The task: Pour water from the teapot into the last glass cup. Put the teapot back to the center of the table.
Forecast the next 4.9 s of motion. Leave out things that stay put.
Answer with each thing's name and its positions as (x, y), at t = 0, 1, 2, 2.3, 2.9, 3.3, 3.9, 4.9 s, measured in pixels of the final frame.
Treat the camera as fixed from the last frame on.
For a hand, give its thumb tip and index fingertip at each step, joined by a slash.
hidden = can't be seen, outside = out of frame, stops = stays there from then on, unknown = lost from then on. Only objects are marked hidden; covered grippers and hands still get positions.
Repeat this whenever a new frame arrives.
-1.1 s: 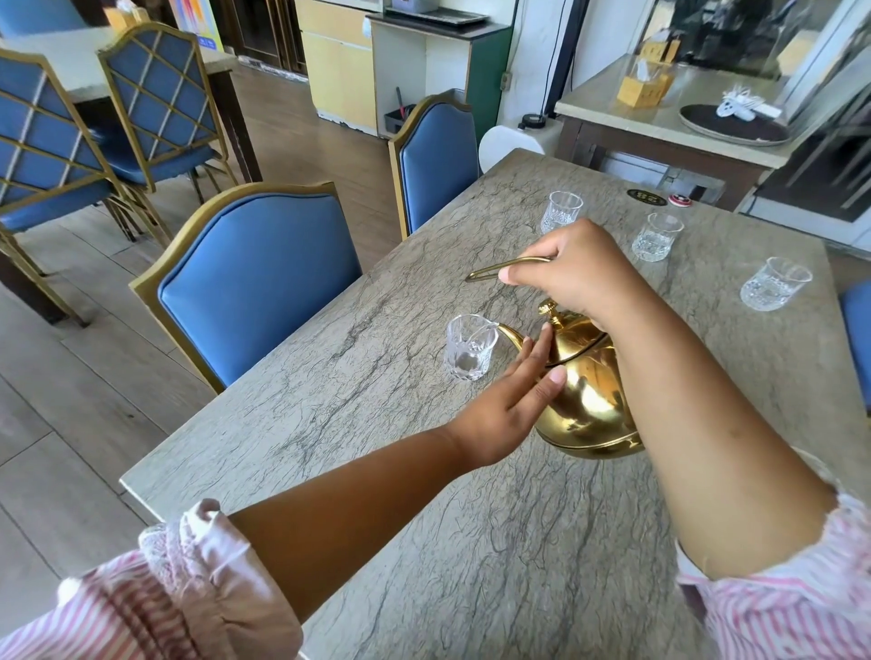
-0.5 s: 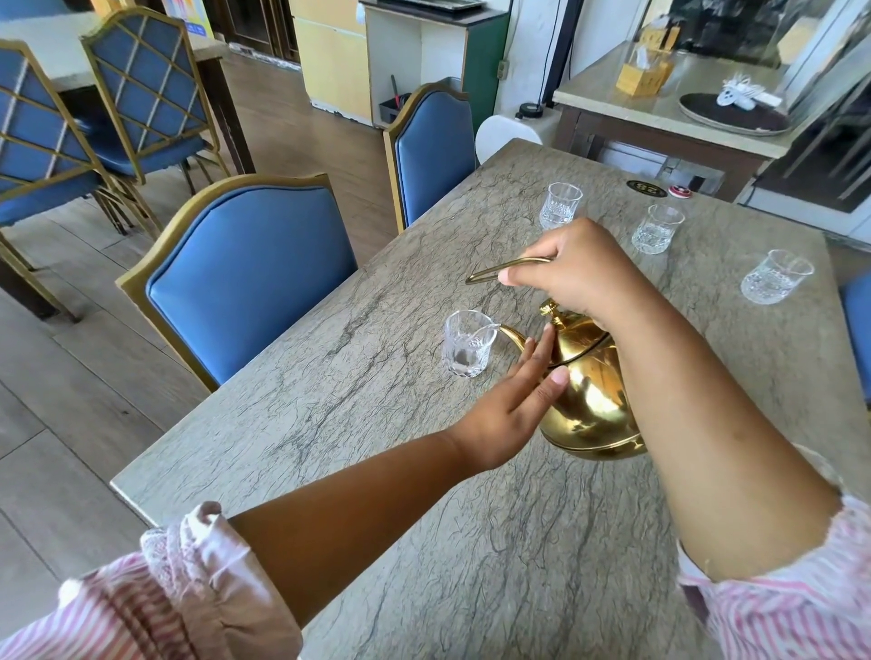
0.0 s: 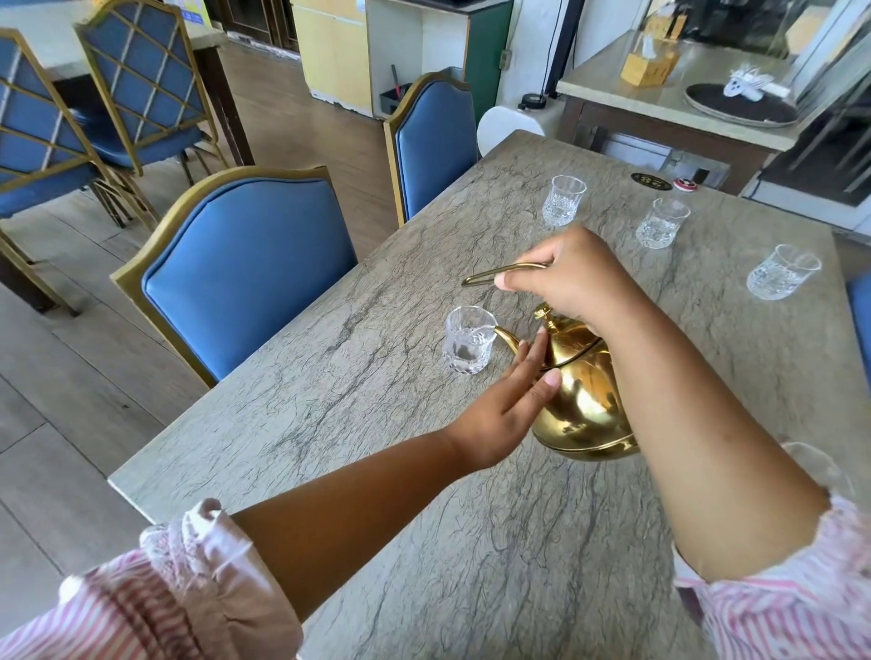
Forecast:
gold metal teapot: (584, 391) (679, 529) outside outside outside outside outside (717, 295)
left hand: (560, 377)/(546, 331) (664, 504)/(638, 428) outside outside outside outside outside (704, 300)/(670, 277)
right hand: (492, 275)/(502, 266) (671, 381)/(714, 423) outside unknown

